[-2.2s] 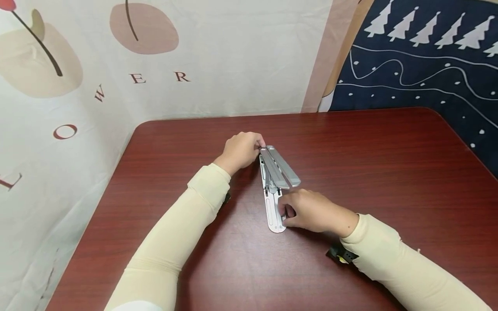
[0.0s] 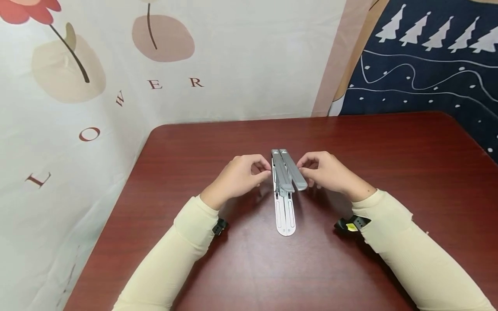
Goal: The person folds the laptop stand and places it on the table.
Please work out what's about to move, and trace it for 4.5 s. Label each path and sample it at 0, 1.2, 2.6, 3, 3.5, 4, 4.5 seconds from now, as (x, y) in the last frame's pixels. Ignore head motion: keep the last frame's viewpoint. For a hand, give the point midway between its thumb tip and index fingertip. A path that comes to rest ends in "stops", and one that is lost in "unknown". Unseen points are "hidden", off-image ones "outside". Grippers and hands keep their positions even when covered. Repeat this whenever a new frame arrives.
right hand: (292, 171) (285, 171) (284, 175) stops

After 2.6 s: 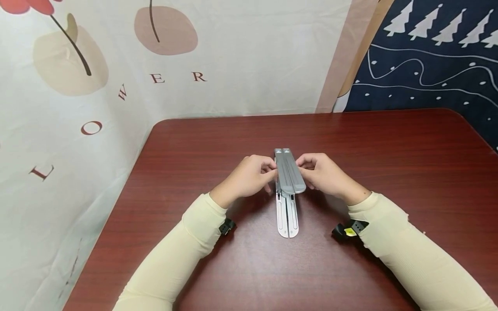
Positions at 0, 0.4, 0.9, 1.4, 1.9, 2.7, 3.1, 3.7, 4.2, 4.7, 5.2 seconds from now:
silver folding laptop stand: (287, 187) (288, 186) (288, 188) (289, 190) (289, 191) (289, 193) (290, 193) stops

